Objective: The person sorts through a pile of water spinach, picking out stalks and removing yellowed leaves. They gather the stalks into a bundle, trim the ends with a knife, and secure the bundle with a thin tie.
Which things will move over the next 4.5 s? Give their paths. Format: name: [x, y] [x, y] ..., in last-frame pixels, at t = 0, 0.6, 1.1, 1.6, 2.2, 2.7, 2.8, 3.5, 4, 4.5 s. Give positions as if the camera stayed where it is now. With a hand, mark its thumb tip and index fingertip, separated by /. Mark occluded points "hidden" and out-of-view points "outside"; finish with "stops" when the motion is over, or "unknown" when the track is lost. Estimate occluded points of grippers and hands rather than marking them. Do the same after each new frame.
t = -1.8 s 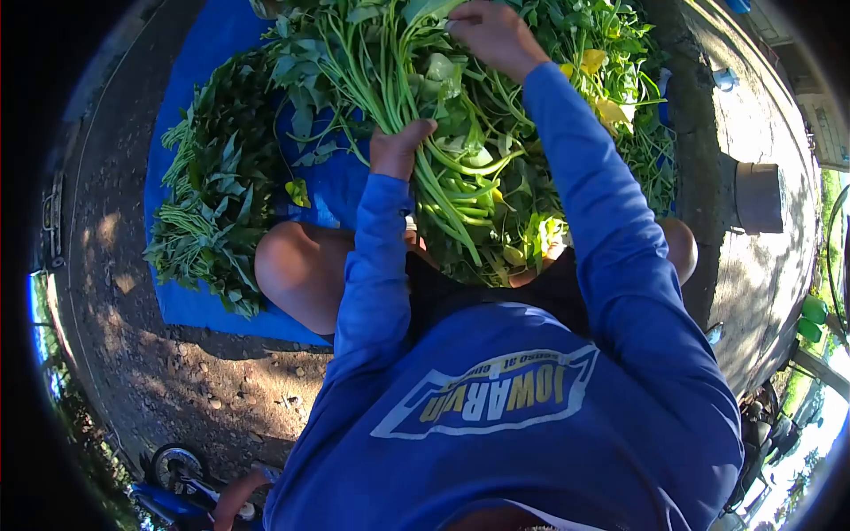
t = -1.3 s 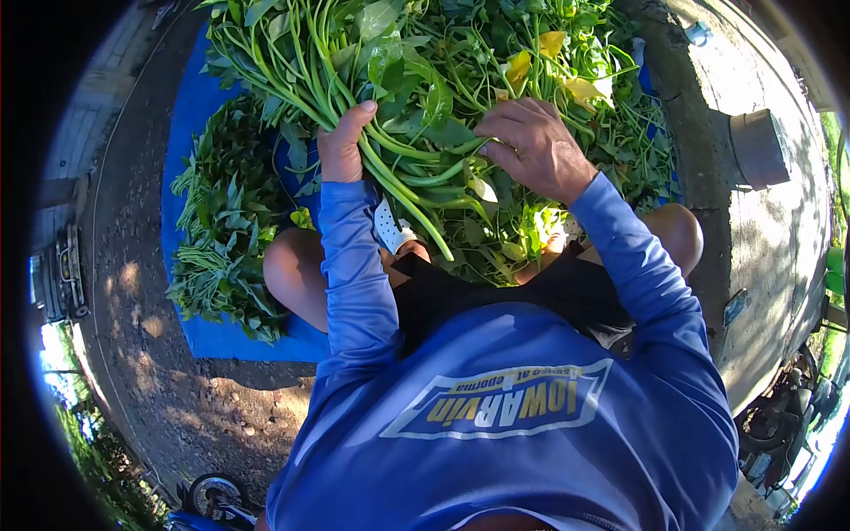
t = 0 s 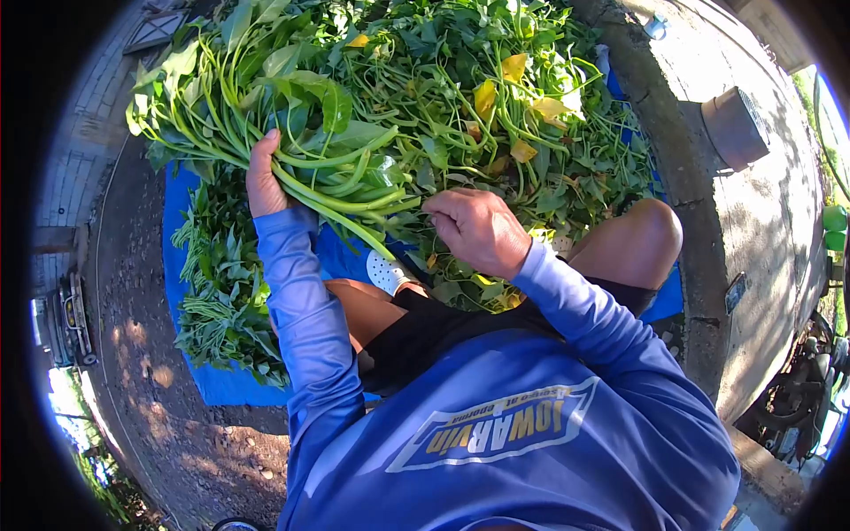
bunch of water spinach stalks: [255, 133] [314, 129] [367, 143] [378, 149] [380, 156] [375, 143] [375, 140] [373, 140] [377, 137] [378, 153]
water spinach stalk with yellow leaf: hidden hidden hidden hidden hidden [517, 104] [517, 102] [560, 102] [500, 77] [417, 161]
left hand: [272, 134]/[289, 120] [334, 129]/[345, 126] [395, 151]/[396, 147] [406, 155]/[411, 155] [419, 166]/[410, 161] [412, 162]/[404, 159] [411, 163]/[403, 158] [407, 162]/[402, 164] [412, 162]/[403, 160] [407, 161]/[417, 163]
right hand: [439, 218]/[433, 207] [495, 125]/[502, 118] [466, 25]/[465, 11] [419, 162]/[424, 159] [422, 198]/[423, 191] [500, 107]/[506, 110] [503, 102]/[506, 106] [553, 79]/[546, 81] [501, 102]/[508, 79] [425, 179]/[419, 155]

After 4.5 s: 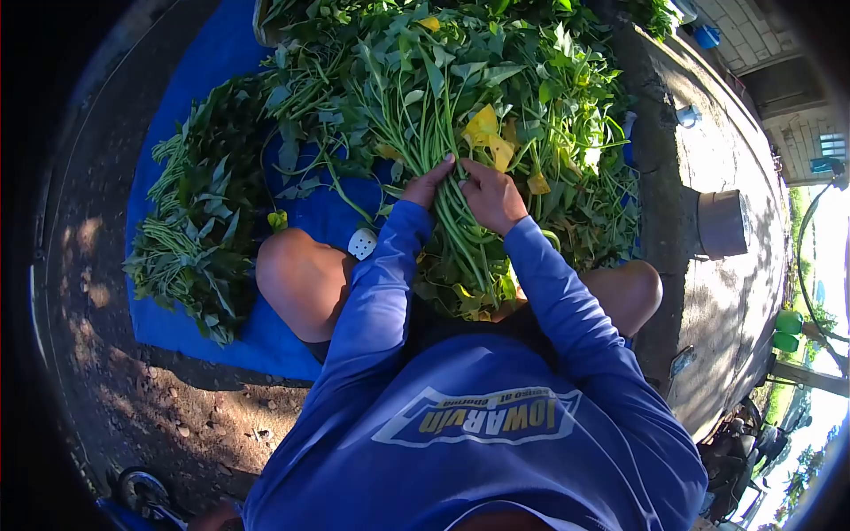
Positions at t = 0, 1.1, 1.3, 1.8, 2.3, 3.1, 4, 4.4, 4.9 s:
bunch of water spinach stalks: [425, 139] [430, 139] [417, 129] [411, 124] [407, 123] [398, 116] [422, 121] [421, 125] [404, 117]
left hand: [451, 158]/[454, 162] [458, 155]/[448, 145] [445, 150]/[434, 137] [440, 142]/[427, 125] [441, 140]/[417, 120] [429, 135]/[419, 115] [443, 148]/[447, 139] [442, 151]/[449, 147] [423, 138]/[419, 129]
right hand: [464, 182]/[464, 157] [484, 206]/[480, 196] [589, 158]/[591, 154] [526, 245]/[520, 231] [508, 252]/[508, 249] [532, 245]/[540, 241] [528, 184]/[535, 177] [500, 195]/[496, 182] [546, 245]/[544, 243]

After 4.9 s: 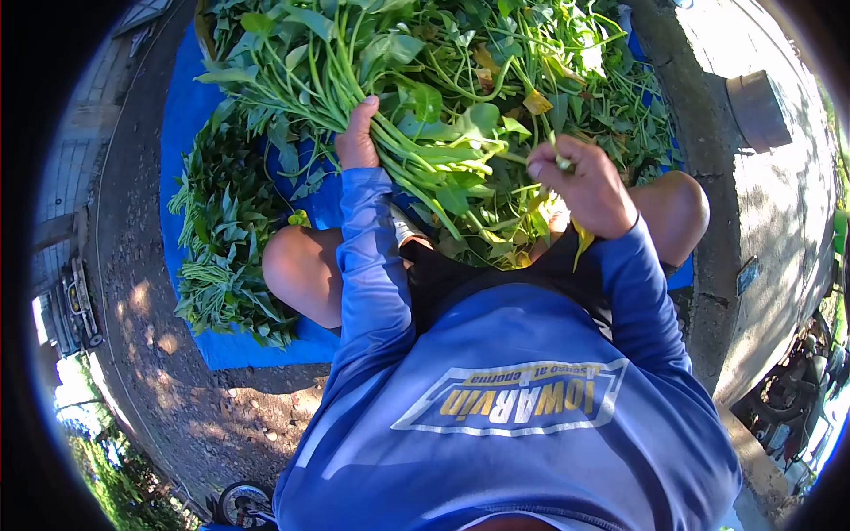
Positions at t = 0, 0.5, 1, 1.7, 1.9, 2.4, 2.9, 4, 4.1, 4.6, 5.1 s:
bunch of water spinach stalks: [343, 90] [273, 36] [444, 14] [655, 104] [591, 204] [549, 223] [528, 280] [535, 269] [537, 267] [547, 262] [565, 259]
left hand: [368, 101]/[367, 94] [318, 62]/[299, 47] [357, 34]/[365, 4] [599, 72]/[638, 61] [525, 197]/[553, 178] [509, 236]/[513, 210] [400, 297]/[391, 288] [483, 291]/[481, 266] [484, 293]/[479, 265] [492, 227]/[469, 228] [523, 222]/[503, 214]
right hand: [534, 169]/[536, 167] [659, 147]/[655, 129] [643, 153]/[638, 118] unknown

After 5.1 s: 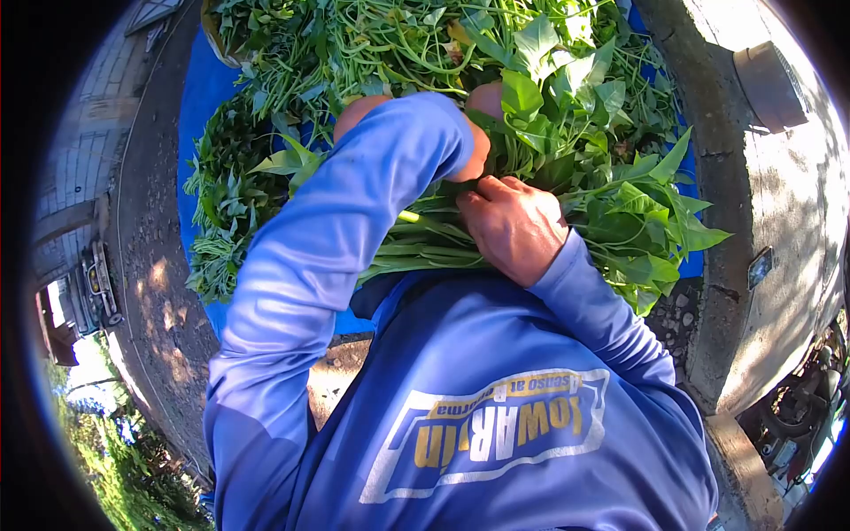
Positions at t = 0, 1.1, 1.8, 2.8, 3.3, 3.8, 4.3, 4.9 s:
bunch of water spinach stalks: [511, 219] [496, 231] [496, 233] [489, 216] [518, 223] [519, 210] [515, 216] [509, 217]
left hand: [463, 180]/[451, 176] [471, 220]/[463, 196] [493, 200]/[465, 206] [458, 224]/[449, 217] [487, 200]/[454, 221] [464, 220]/[442, 221] [457, 210]/[456, 213] [484, 203]/[484, 209]
right hand: [478, 218]/[475, 208] [462, 190]/[472, 183] [513, 253]/[502, 204] [437, 282]/[430, 270] [471, 155]/[461, 145] [458, 270]/[458, 236] [473, 247]/[473, 225] [482, 266]/[472, 229]

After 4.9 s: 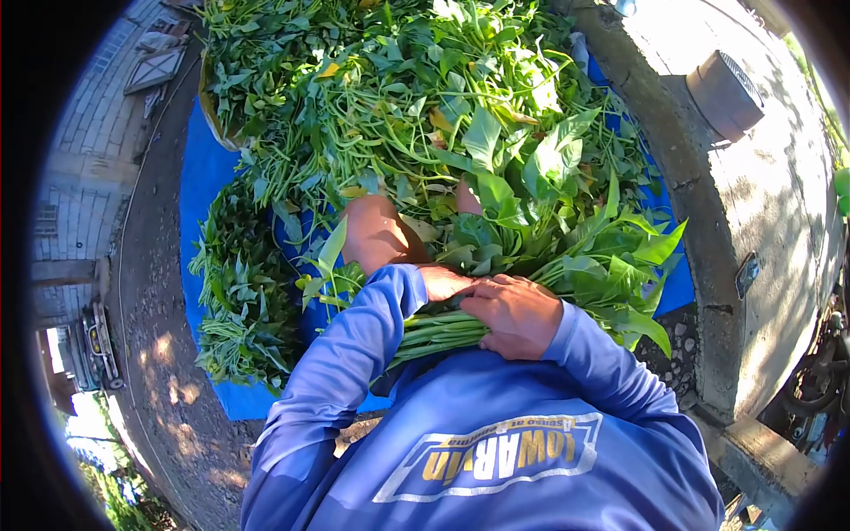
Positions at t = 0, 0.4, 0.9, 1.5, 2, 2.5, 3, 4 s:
bunch of water spinach stalks: [505, 292] [494, 282] [479, 261] [491, 277] [488, 290] [463, 290] [482, 293] [494, 293]
left hand: [481, 282]/[482, 286] [478, 270]/[481, 271] [445, 238]/[435, 225] [449, 259]/[459, 215] [437, 263]/[463, 230] [419, 299]/[408, 229] [438, 309]/[431, 263] [450, 303]/[443, 274]
right hand: [487, 339]/[474, 309] [473, 324]/[450, 295] [453, 310]/[434, 277] [464, 329]/[427, 307] [409, 182]/[418, 157] [477, 285]/[441, 230] [505, 263]/[487, 248] [668, 236]/[666, 186]

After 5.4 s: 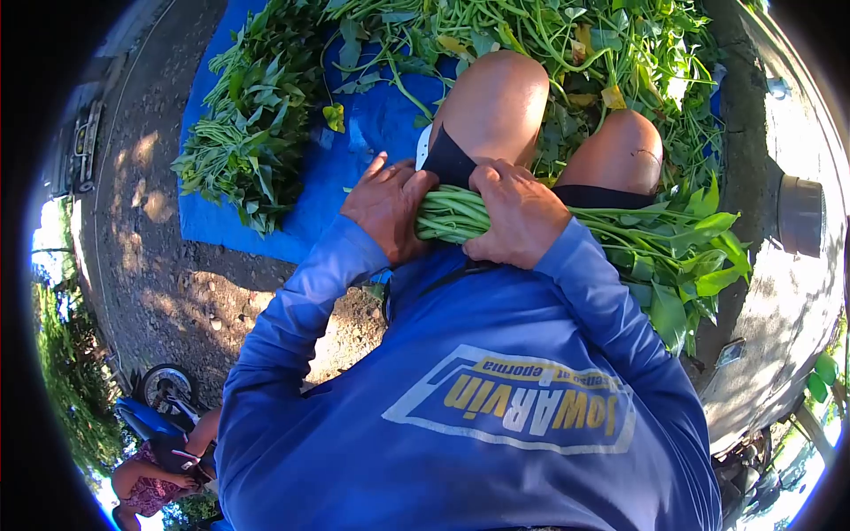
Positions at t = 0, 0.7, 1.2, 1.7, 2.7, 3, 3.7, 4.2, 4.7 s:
bunch of water spinach stalks: [545, 226] [561, 223] [570, 198] [555, 209] outside outside [553, 246] [527, 227] [523, 224]
left hand: [425, 237]/[434, 176] [424, 208]/[454, 159] [432, 138]/[507, 105] [469, 238]/[470, 237] unknown
right hand: [477, 244]/[481, 181] [497, 234]/[499, 167] [514, 191]/[527, 135] [509, 177]/[513, 121] unknown

